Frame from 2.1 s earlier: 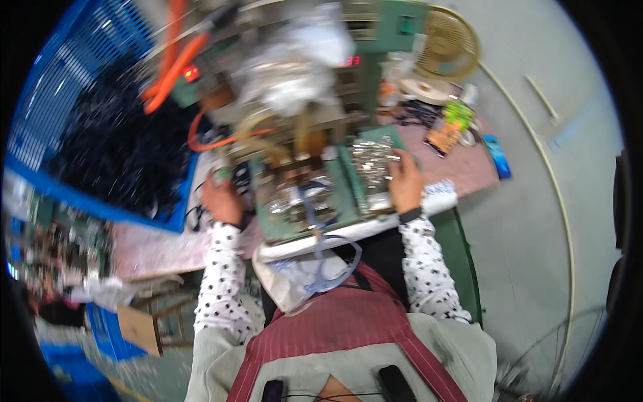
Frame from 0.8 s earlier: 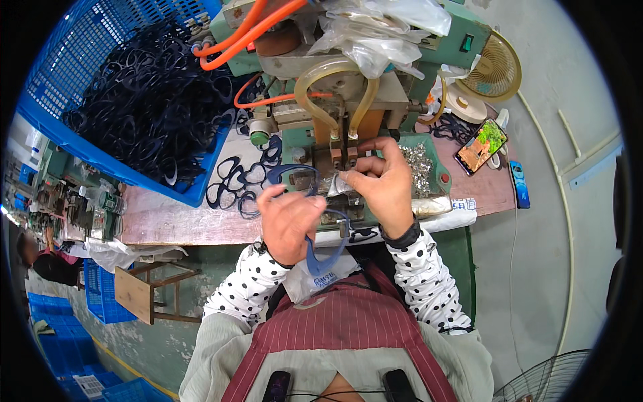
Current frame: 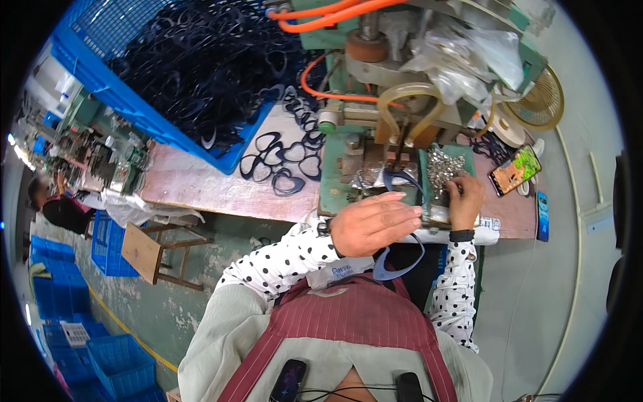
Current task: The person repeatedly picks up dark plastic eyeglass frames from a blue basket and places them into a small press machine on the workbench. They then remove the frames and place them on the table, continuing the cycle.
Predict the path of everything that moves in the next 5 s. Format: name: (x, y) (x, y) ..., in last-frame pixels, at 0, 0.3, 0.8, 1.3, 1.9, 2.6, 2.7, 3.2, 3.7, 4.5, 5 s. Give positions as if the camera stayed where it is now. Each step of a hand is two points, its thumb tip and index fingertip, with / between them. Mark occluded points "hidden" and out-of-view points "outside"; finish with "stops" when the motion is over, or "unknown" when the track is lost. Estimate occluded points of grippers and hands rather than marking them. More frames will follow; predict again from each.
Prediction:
navy heart-shaped eyeglass frame: (273, 161) (273, 161) (275, 156) (334, 175) (379, 222) (401, 226) (403, 227) (391, 224) (391, 224) hidden hidden
navy heart-shaped eyeglass frame: (289, 168) (289, 168) (289, 168) (289, 168) (289, 168) (289, 168) (289, 168) (281, 173) (333, 199) (389, 243) (395, 224)
left hand: (398, 232)/(416, 220) (330, 194)/(336, 183) (275, 164)/(270, 162) (322, 170)/(325, 162) (370, 221)/(389, 214) (397, 231)/(415, 221) (392, 234)/(410, 224) (277, 178)/(282, 169) (333, 187)/(348, 177) (388, 244)/(411, 238) (389, 236)/(416, 226)
right hand: (450, 184)/(455, 182) (462, 180)/(465, 180) (467, 181)/(470, 179) (440, 172)/(440, 165) (397, 165)/(417, 147) (453, 190)/(458, 187) (455, 186)/(458, 184) (455, 183)/(459, 180) (436, 173)/(435, 164) (396, 167)/(417, 144) (452, 195)/(460, 187)

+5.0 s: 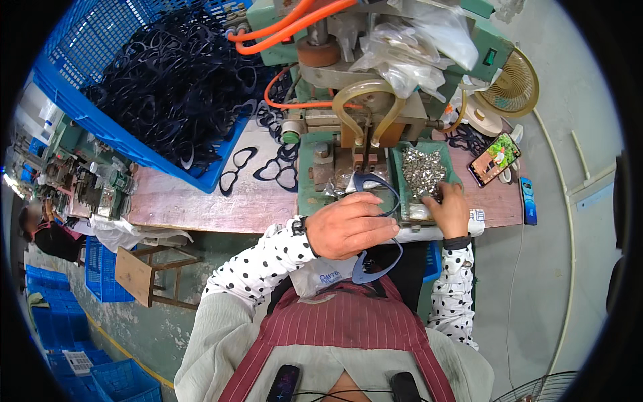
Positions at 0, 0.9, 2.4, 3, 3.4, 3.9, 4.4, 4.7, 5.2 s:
navy heart-shaped eyeglass frame: (376, 227) (344, 222) hidden hidden hidden hidden hidden hidden hidden
navy heart-shaped eyeglass frame: (237, 170) (240, 157) (360, 228) (383, 228) (375, 226) (375, 226) (373, 230) (378, 256) hidden
navy heart-shaped eyeglass frame: (275, 164) (275, 164) (275, 164) (275, 164) (275, 160) (267, 167) (353, 216) (358, 237) (379, 227)
left hand: (369, 239)/(394, 227) (243, 161)/(239, 159) (356, 223)/(368, 211) (378, 237)/(394, 223) (265, 142)/(276, 146) (256, 150)/(264, 155) (356, 223)/(376, 206) (369, 245)/(391, 231) (374, 239)/(399, 232)
right hand: (434, 192)/(441, 184) (423, 184)/(427, 182) (377, 167)/(397, 149) (434, 186)/(438, 180) (442, 177)/(444, 175) (440, 179)/(442, 172) (386, 177)/(394, 159) (372, 173)/(388, 151) (438, 173)/(449, 163)

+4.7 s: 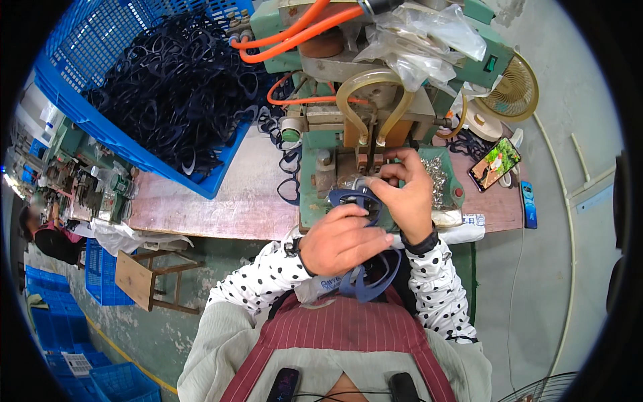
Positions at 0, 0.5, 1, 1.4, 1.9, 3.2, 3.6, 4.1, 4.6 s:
navy heart-shaped eyeglass frame: (358, 243) (378, 232) (374, 237) (357, 233) (357, 233) hidden hidden hidden hidden
navy heart-shaped eyeglass frame: (291, 177) (291, 177) (291, 177) (286, 158) (281, 165) (378, 233) stops
left hand: (368, 251)/(390, 237) (373, 244)/(397, 237) (362, 260)/(375, 237) (285, 173)/(283, 167) (282, 187)/(286, 170) (371, 241)/(397, 233) (360, 243)/(368, 210) (291, 114)/(275, 115) (276, 181)/(271, 168)
right hand: (370, 179)/(386, 158) (436, 178)/(447, 167) (435, 184)/(437, 185) (429, 183)/(431, 181) (415, 179)/(414, 171) (436, 196)/(444, 184) (427, 186)/(435, 180) (431, 190)/(434, 186) (435, 182)/(438, 181)

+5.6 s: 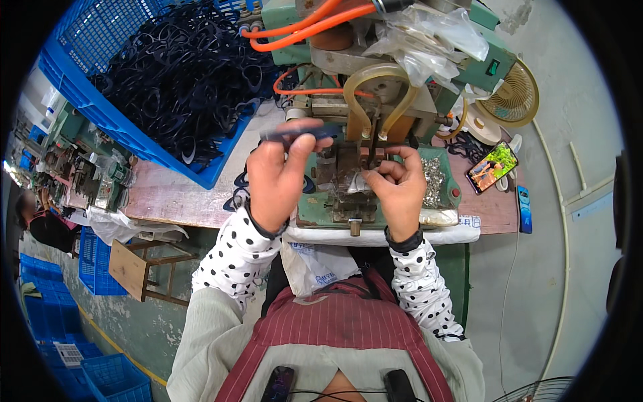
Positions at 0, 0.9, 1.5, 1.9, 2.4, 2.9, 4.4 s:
navy heart-shaped eyeglass frame: (299, 134) (375, 227) (364, 227) (364, 227) (364, 240) hidden hidden
navy heart-shaped eyeglass frame: hidden hidden (264, 159) (317, 199) (371, 229) (376, 228) (369, 229)
navy heart-shaped eyeglass frame: hidden (285, 194) (285, 194) (285, 194) (285, 194) (285, 194) (314, 191)
left hand: (312, 144)/(318, 130) (367, 244)/(386, 229) (263, 155)/(260, 155) (301, 191)/(314, 177) (365, 233)/(384, 224) (366, 241)/(396, 232) (313, 196)/(325, 179)
right hand: (366, 172)/(385, 153) (430, 182)/(431, 180) (432, 182)/(435, 178) (415, 175)/(416, 170) (374, 181)/(388, 163) (410, 168)/(426, 152) (414, 175)/(414, 166)

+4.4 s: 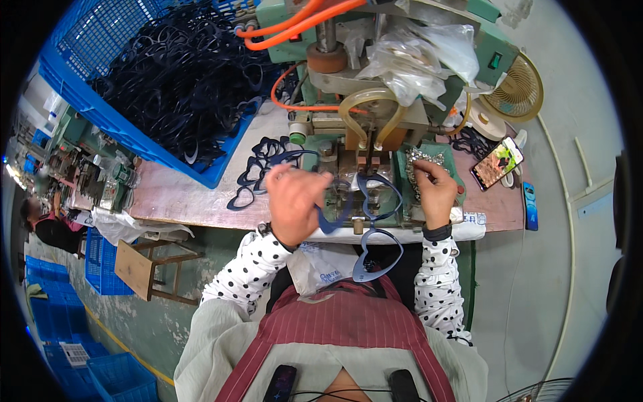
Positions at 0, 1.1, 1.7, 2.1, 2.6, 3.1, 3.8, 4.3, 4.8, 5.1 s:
navy heart-shaped eyeglass frame: (316, 189) (378, 225) (376, 226) (376, 226) (376, 226) (375, 225) hidden hidden hidden hidden
navy heart-shaped eyeglass frame: hidden hidden (264, 171) (270, 169) (272, 150) (325, 217) (377, 225) stops
left hand: (316, 194)/(327, 177) (371, 237)/(397, 229) (368, 234)/(381, 218) (260, 155)/(272, 164) (278, 163)/(251, 133) (317, 195)/(336, 192) (372, 208)/(391, 204) (364, 215)/(374, 215) (283, 160)/(269, 166) (280, 157)/(274, 164)
right hand: (418, 172)/(418, 163) (426, 165)/(438, 151) (433, 179)/(436, 178) (437, 178)/(439, 174) (422, 171)/(423, 165) (379, 177)/(394, 158) (434, 178)/(441, 168) (431, 182)/(436, 181) (426, 182)/(432, 180) (435, 177)/(438, 179)

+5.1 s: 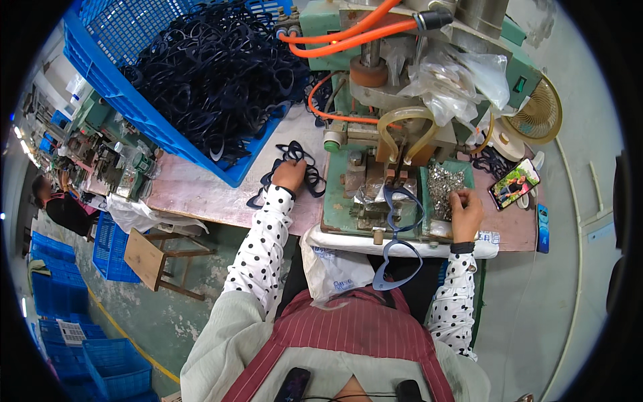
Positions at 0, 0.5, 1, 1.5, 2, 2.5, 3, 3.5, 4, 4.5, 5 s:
navy heart-shaped eyeglass frame: (307, 173) (275, 161) (329, 138) (390, 238) (393, 238) (394, 236) (394, 236) (391, 247) hidden hidden hidden
navy heart-shaped eyeglass frame: hidden hidden hidden (289, 162) (289, 162) (288, 160) (285, 172) (397, 229) (395, 249) (398, 236) (396, 237)
left hand: (304, 162)/(297, 169) (274, 163)/(271, 166) (327, 140)/(332, 138) (393, 223)/(402, 222) (395, 218)/(403, 214) (304, 177)/(294, 171) (283, 173)/(280, 168) (397, 235)/(409, 221) (393, 256)/(413, 248) (390, 244)/(415, 237) (344, 208)/(330, 177)
right hand: (454, 193)/(457, 195) (456, 188)/(457, 184) (398, 185)/(409, 168) (440, 180)/(455, 163) (453, 210)/(461, 202) (459, 196)/(460, 195) (461, 196)/(462, 192) (410, 194)/(413, 182) (402, 180)/(420, 159) (445, 203)/(453, 193) (455, 195)/(459, 193)

